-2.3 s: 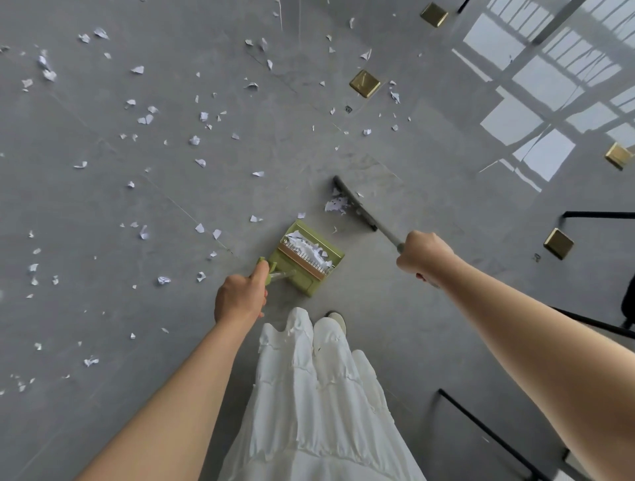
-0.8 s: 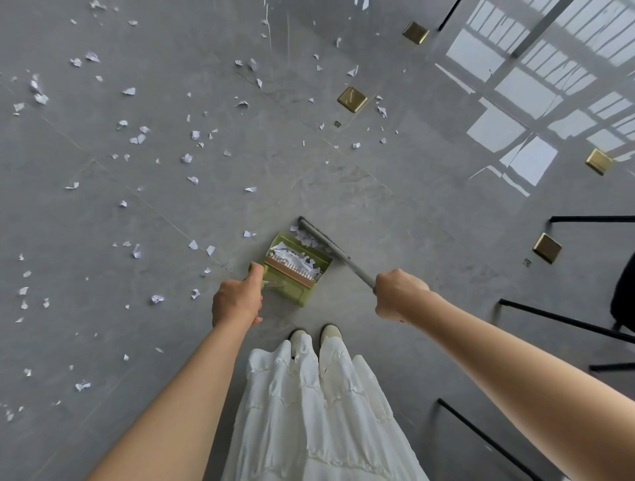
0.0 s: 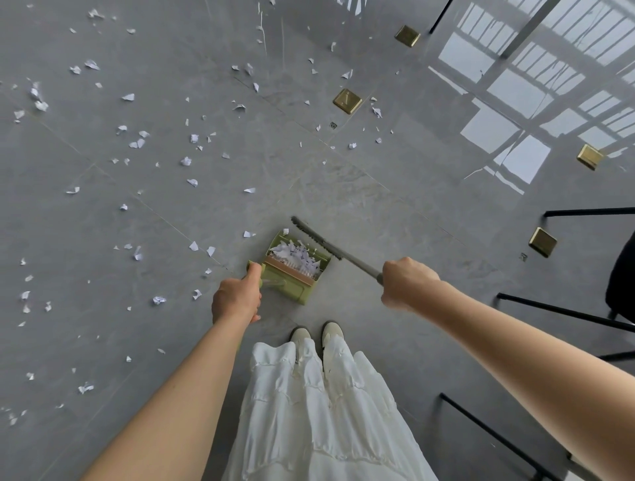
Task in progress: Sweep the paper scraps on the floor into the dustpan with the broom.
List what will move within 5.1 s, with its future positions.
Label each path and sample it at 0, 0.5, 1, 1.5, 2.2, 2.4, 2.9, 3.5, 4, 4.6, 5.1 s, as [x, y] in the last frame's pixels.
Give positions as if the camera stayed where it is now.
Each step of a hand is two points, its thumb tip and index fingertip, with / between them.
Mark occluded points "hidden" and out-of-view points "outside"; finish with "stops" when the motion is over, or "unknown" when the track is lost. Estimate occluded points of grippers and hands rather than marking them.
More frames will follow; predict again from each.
grey long-handled broom: [332, 249] [322, 253] [325, 263] [343, 243] [354, 234] [364, 216] [428, 154] [423, 150] [421, 79] [455, 28] [411, 20]
green long-handled dustpan: [293, 268] [292, 269] [291, 273] [287, 259] [287, 174] [306, 143] [362, 109] [379, 87] [358, 52] outside outside
heap of white paper scraps: [296, 258] [295, 259] [295, 261] [290, 247] [287, 160] [306, 129] [362, 95] [378, 75] [357, 40] outside outside
left hand: [252, 264]/[260, 294] [255, 261]/[263, 290] [258, 277]/[262, 299] [250, 270]/[259, 296] [249, 199]/[276, 224] [271, 167]/[296, 193] [321, 133]/[340, 152] [339, 107]/[352, 127] [324, 68]/[339, 89] [314, 8]/[331, 30] [314, 1]/[331, 24]
right hand: [392, 287]/[388, 278] [379, 294]/[372, 285] [390, 296]/[387, 288] [417, 286]/[420, 292] [425, 261]/[426, 264] [436, 231]/[438, 234] [484, 172]/[486, 175] [492, 146]/[496, 145] [479, 84]/[470, 88] [480, 40]/[478, 43] [438, 34]/[437, 29]

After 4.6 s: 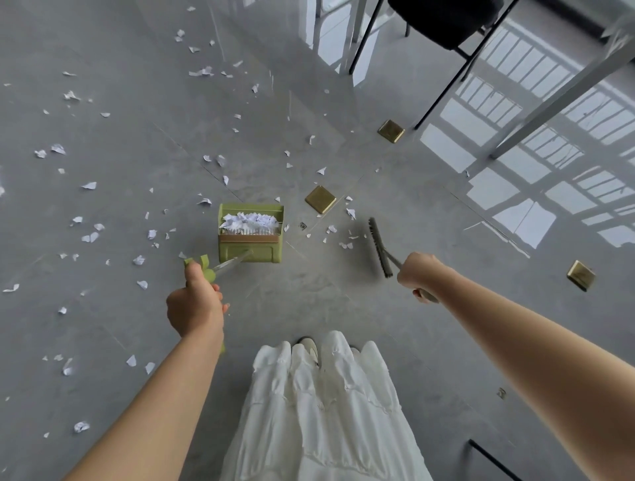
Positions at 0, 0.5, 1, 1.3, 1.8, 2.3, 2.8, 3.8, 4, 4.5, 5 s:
grey long-handled broom: [386, 253] [337, 235] [372, 198] [412, 177] [373, 141] [418, 98] [381, 104] [302, 122] [312, 132] [288, 121] [360, 60]
green long-handled dustpan: [250, 235] [248, 218] [263, 194] [289, 163] [320, 114] [305, 89] [284, 90] [232, 97] [226, 100] [235, 94] [259, 59]
heap of white paper scraps: [250, 223] [248, 205] [262, 183] [288, 151] [317, 103] [303, 79] [282, 81] [228, 86] [222, 89] [231, 83] [255, 49]
left hand: [192, 265]/[217, 283] [198, 247]/[222, 266] [216, 217]/[239, 238] [244, 186]/[266, 205] [282, 135]/[302, 152] [265, 113]/[282, 131] [248, 112]/[266, 128] [194, 121]/[219, 138] [188, 126]/[213, 141] [193, 114]/[218, 132] [222, 77]/[241, 94]
right hand: [413, 277]/[410, 280] [366, 256]/[364, 252] [400, 221]/[397, 222] [425, 195]/[423, 194] [407, 157]/[405, 161] [437, 118]/[433, 123] [402, 129]/[401, 136] [338, 145]/[337, 145] [332, 160]/[333, 160] [332, 143]/[334, 144] [386, 74]/[386, 74]

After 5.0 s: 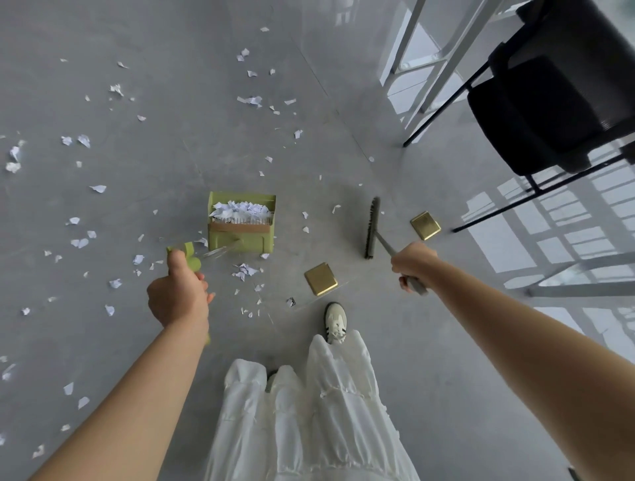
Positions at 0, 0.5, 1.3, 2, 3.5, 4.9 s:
grey long-handled broom: [378, 236] [383, 189] [395, 142] [380, 129] [225, 335] [206, 358]
green long-handled dustpan: [241, 224] [283, 170] [289, 149] [280, 149] [172, 423] [184, 438]
heap of white paper scraps: [240, 212] [281, 158] [288, 137] [277, 139] [167, 411] [183, 425]
left hand: [177, 251]/[201, 268] [227, 198]/[248, 213] [244, 176]/[262, 190] [234, 187]/[251, 199] outside outside
right hand: [403, 266]/[402, 269] [409, 216]/[406, 221] [426, 164]/[424, 169] [403, 152]/[402, 156] [284, 323]/[276, 330] [278, 362]/[278, 362]

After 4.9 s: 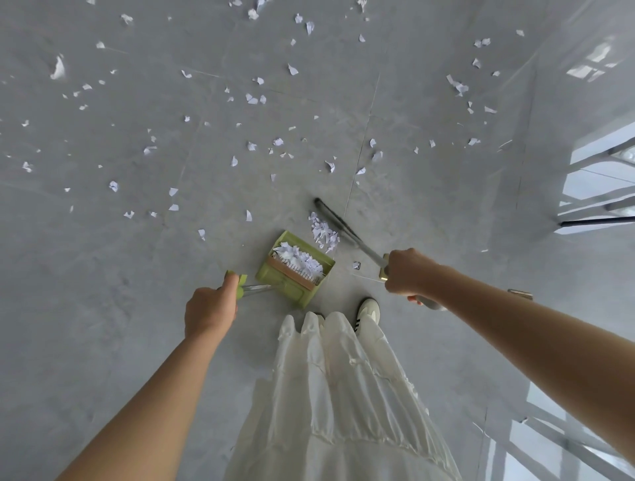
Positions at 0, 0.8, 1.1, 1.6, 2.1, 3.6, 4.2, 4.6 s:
grey long-handled broom: [347, 231] [324, 252] [328, 247] [309, 261] [304, 229] [183, 209] [106, 174] [185, 143]
green long-handled dustpan: [294, 270] [291, 273] [291, 275] [286, 273] [270, 250] [34, 232] outside outside
heap of white paper scraps: [299, 261] [295, 261] [292, 263] [288, 261] [270, 233] [24, 221] outside outside
left hand: [232, 273]/[236, 308] [247, 276]/[249, 308] [248, 275]/[250, 307] [239, 279]/[249, 306] [225, 267]/[248, 299] outside/[40, 297] outside outside
right hand: [400, 279]/[396, 279] [403, 286]/[403, 288] [396, 279]/[391, 284] [387, 301]/[383, 303] [403, 280]/[399, 284] [205, 219]/[192, 215] [150, 189]/[136, 183] [203, 159]/[190, 154]

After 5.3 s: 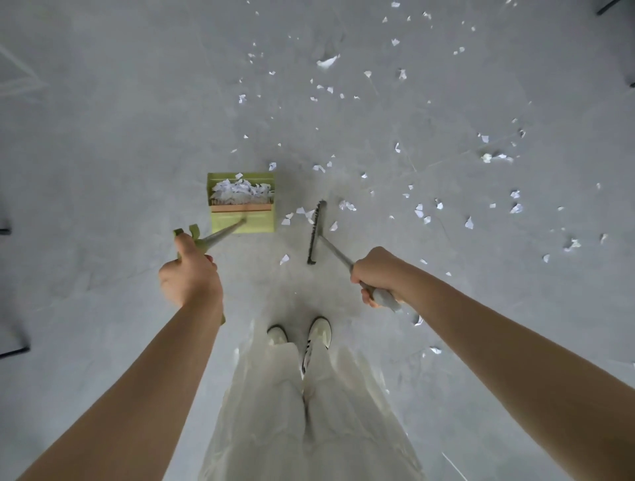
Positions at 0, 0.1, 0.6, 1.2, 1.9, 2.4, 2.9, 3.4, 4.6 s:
grey long-handled broom: [323, 239] [306, 243] [273, 254] [272, 204] [270, 158] [336, 132] [324, 172] [306, 129] [283, 49]
green long-handled dustpan: [241, 204] [233, 202] [199, 194] [195, 182] [156, 121] [210, 126] [212, 116] [201, 95] [178, 18]
heap of white paper scraps: [241, 191] [232, 189] [197, 181] [192, 169] [155, 109] [209, 114] [212, 104] [201, 84] [175, 7]
left hand: [177, 236]/[209, 257] [170, 233]/[203, 254] [132, 232]/[168, 250] [131, 229]/[165, 242] [105, 159]/[135, 178] [142, 152]/[171, 177] [148, 140]/[174, 166] [145, 115]/[173, 143] [123, 41]/[153, 65]
right hand: [362, 280]/[359, 278] [358, 279]/[356, 280] [330, 261]/[331, 258] [334, 218]/[333, 215] [320, 182]/[318, 178] [373, 158]/[371, 156] [340, 179]/[338, 170] [321, 149]/[318, 142] [302, 68]/[299, 62]

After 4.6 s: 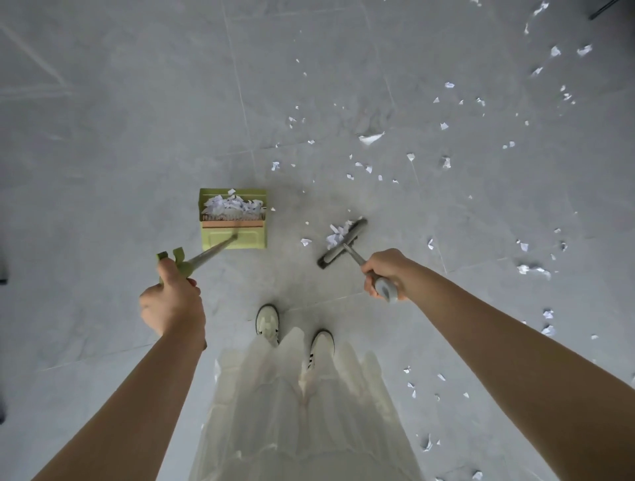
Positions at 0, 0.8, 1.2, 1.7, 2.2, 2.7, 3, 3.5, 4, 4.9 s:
grey long-handled broom: [348, 248] [277, 221] [263, 183] [209, 199] [288, 142] [337, 86] [383, 84] [374, 116] [358, 76] [412, 91]
green long-handled dustpan: [233, 220] [166, 159] [151, 153] [151, 129] [202, 91] [244, 66] [260, 53] [267, 47] [261, 46] [284, 21]
heap of white paper scraps: [232, 207] [165, 146] [150, 139] [151, 116] [199, 80] [242, 54] [258, 40] [266, 35] [260, 34] [283, 9]
left hand: [163, 264]/[194, 281] [84, 192]/[121, 215] [76, 185]/[116, 206] [81, 157]/[121, 180] [143, 121]/[176, 141] [187, 92]/[217, 111] [204, 76]/[232, 99] [209, 71]/[235, 92] [207, 67]/[232, 86] [224, 42]/[249, 59]
right hand: [367, 275]/[365, 271] [291, 231]/[284, 227] [287, 222]/[283, 218] [278, 224]/[279, 223] [350, 149]/[347, 144] [390, 106]/[391, 105] [415, 108]/[414, 108] [383, 127]/[380, 121] [373, 102]/[371, 94] [420, 100]/[417, 92]

